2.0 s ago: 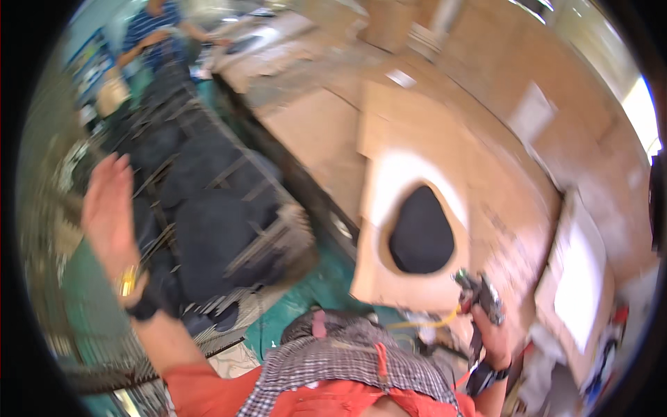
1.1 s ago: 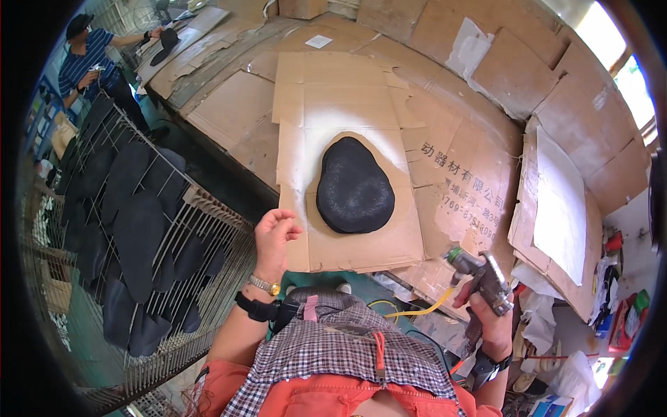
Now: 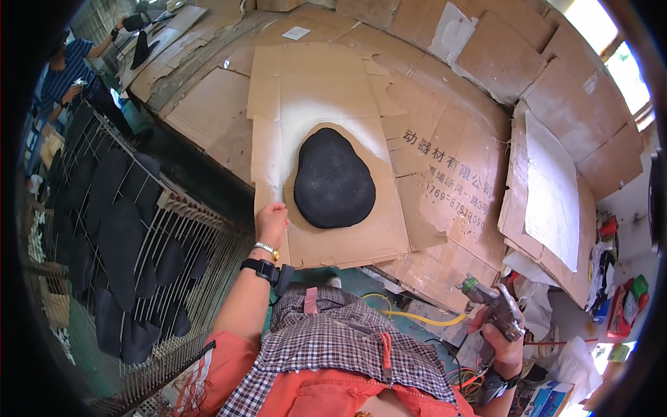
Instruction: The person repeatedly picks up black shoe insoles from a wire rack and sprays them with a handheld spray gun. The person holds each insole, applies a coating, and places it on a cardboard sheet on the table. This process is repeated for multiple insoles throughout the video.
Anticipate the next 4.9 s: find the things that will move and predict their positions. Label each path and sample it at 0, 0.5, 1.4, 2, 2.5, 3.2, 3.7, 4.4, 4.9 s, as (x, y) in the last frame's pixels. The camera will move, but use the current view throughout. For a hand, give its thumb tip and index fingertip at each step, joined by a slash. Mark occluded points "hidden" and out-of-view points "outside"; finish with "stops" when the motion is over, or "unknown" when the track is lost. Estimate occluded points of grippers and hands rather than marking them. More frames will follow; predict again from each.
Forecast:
metal spray gun: (497, 305) (491, 294) (474, 299) (480, 291) (479, 322) (486, 325) (501, 316) (414, 258) (364, 244)
black pear-shaped insole: (333, 181) (334, 182) (266, 191) (228, 197) (235, 209) (237, 196) (236, 207) (197, 185) (135, 218)
left hand: (285, 211)/(285, 207) (303, 205)/(298, 197) (221, 186)/(225, 177) (184, 202)/(194, 190) (186, 200)/(198, 187) (190, 197)/(203, 184) (188, 205)/(199, 191) (103, 220)/(103, 208) unknown
right hand: (484, 331)/(489, 290) (479, 317)/(485, 277) (465, 322)/(466, 283) (462, 315)/(472, 274) (467, 344)/(474, 300) (475, 348)/(480, 308) (488, 337)/(493, 299) (411, 278)/(401, 260) (363, 269)/(353, 253)

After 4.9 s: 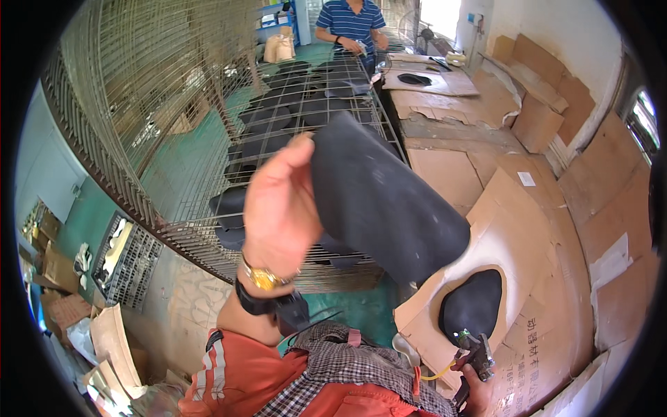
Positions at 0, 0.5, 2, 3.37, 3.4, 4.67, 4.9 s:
metal spray gun: (476, 354) (458, 341) (471, 403) (463, 413) (463, 413) outside outside
black pear-shaped insole: (384, 203) (237, 211) stops
black pear-shaped insole: (471, 306) (471, 306) (482, 298) (476, 299) (476, 299) (478, 306) (476, 305)
left hand: (305, 146)/(326, 138) (193, 233)/(189, 232) (469, 259)/(474, 260) (426, 236)/(428, 232) (439, 251)/(441, 249) (449, 312)/(460, 302) (454, 314)/(465, 302)
right hand: (463, 366)/(464, 355) (447, 355)/(455, 330) (457, 410)/(468, 399) (445, 414)/(468, 401) (444, 414)/(468, 402) outside/(485, 412) outside/(486, 409)

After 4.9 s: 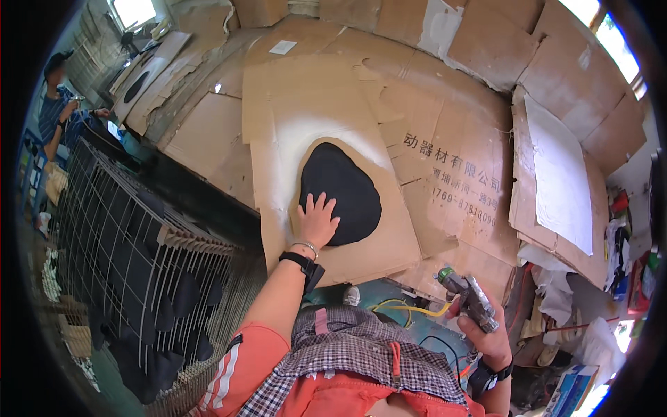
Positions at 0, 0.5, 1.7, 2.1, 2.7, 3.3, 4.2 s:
metal spray gun: (471, 299) (488, 311) (491, 319) (495, 321) (460, 285) (405, 272) (472, 281)
black pear-shaped insole: (341, 195) (338, 197) (340, 196) (340, 196) (224, 185) (130, 269) (129, 297)
left hand: (335, 221)/(331, 201) (264, 224)/(258, 213) (313, 221)/(310, 218) (318, 221)/(310, 216) (187, 200)/(177, 175) (128, 302)/(123, 300) (187, 290)/(186, 283)
right hand: (457, 322)/(466, 283) (470, 332)/(479, 294) (481, 341)/(484, 301) (487, 342)/(488, 304) (458, 312)/(455, 266) (409, 299)/(399, 266) (463, 304)/(462, 268)

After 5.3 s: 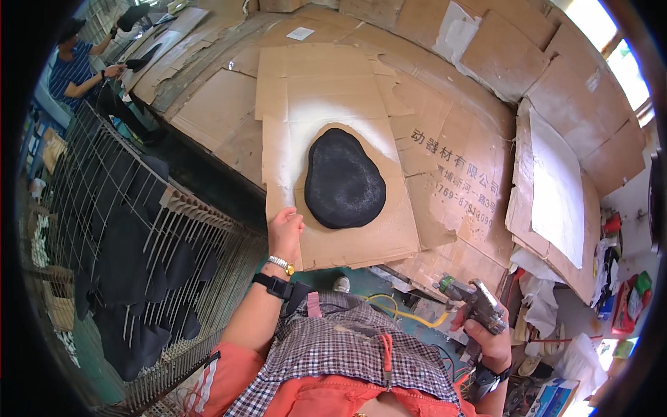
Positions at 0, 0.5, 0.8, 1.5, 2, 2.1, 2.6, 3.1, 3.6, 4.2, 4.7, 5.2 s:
metal spray gun: (476, 303) (491, 307) (492, 294) (494, 311) (470, 279) (456, 274) (411, 246) (411, 249) (432, 265) (402, 260) (367, 256) (345, 262)
black pear-shaped insole: (344, 181) (345, 181) (344, 181) (344, 180) (337, 174) (299, 147) (103, 171) (73, 163) (110, 202) (116, 183) (95, 179) (101, 195)
left hand: (300, 217)/(297, 209) (316, 210)/(310, 200) (315, 207)/(312, 203) (320, 209)/(314, 202) (312, 157)/(306, 138) (270, 135)/(264, 114) (107, 159)/(96, 166) (66, 144)/(64, 156) (121, 174)/(129, 186) (117, 199)/(110, 196) (71, 186)/(72, 185) (68, 165)/(66, 156)
right hand: (467, 322)/(471, 285) (478, 326)/(483, 288) (478, 317)/(481, 283) (484, 331)/(486, 294) (466, 299)/(463, 275) (453, 295)/(451, 272) (408, 271)/(406, 240) (406, 274)/(403, 245) (427, 286)/(427, 261) (398, 282)/(396, 257) (361, 279)/(359, 249) (340, 285)/(339, 255)

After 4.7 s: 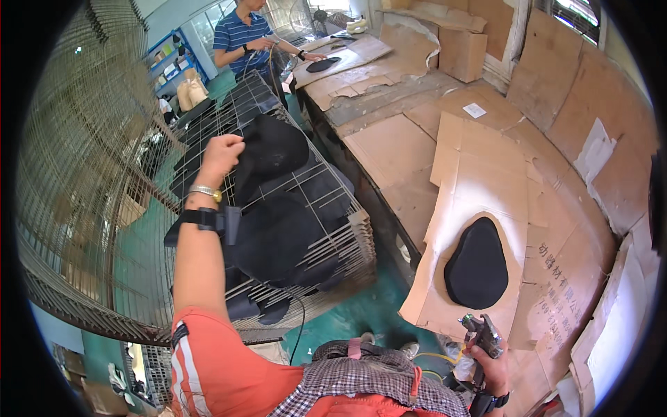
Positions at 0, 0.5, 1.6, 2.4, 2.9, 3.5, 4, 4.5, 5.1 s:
metal spray gun: (484, 334) (467, 332) (530, 388) (536, 392) (548, 376) (547, 380) (518, 334) (451, 321) (527, 364)
black pear-shaped insole: (269, 152) (268, 169) stops
black pear-shaped insole: (476, 265) (476, 265) (476, 265) (476, 265) (480, 265) (478, 266) (449, 239) (184, 144) (215, 206)
left hand: (244, 144)/(243, 143) (245, 123)/(243, 112) (434, 295)/(438, 292) (441, 289)/(438, 278) (448, 283)/(445, 278) (451, 281)/(445, 275) (407, 220)/(408, 199) (173, 147)/(168, 141) (262, 244)/(267, 214)
right hand: (471, 349)/(479, 326) (455, 347)/(464, 325) (513, 401)/(527, 380) (520, 405)/(535, 382) (532, 388)/(546, 366) (539, 391)/(543, 374) (510, 349)/(511, 328) (442, 340)/(444, 311) (515, 378)/(523, 357)

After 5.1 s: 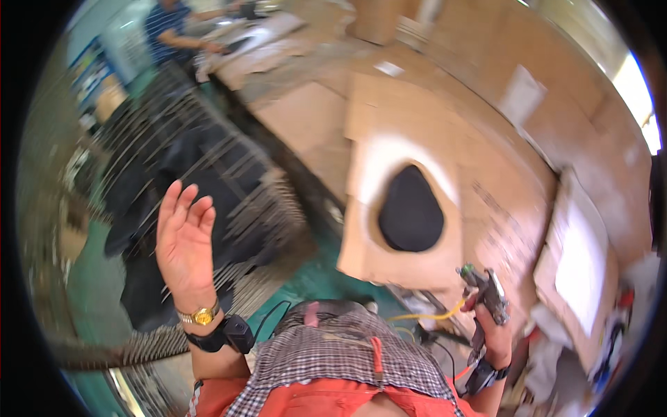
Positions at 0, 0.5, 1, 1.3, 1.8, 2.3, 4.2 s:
metal spray gun: (487, 292) (499, 344) (507, 339) (503, 345) (514, 344) (518, 333) (433, 280)
black pear-shaped insole: (411, 211) (411, 211) (411, 211) (411, 211) (411, 211) (410, 212) (164, 130)
left hand: (179, 210)/(180, 182) (362, 212)/(363, 200) (355, 225)/(354, 218) (364, 224)/(362, 219) (373, 232)/(370, 225) (381, 229)/(376, 223) (167, 113)/(176, 112)
right hand: (478, 308)/(480, 286) (489, 355)/(496, 331) (495, 353)/(503, 328) (490, 359)/(500, 330) (503, 360)/(510, 332) (508, 347)/(515, 319) (427, 285)/(425, 277)

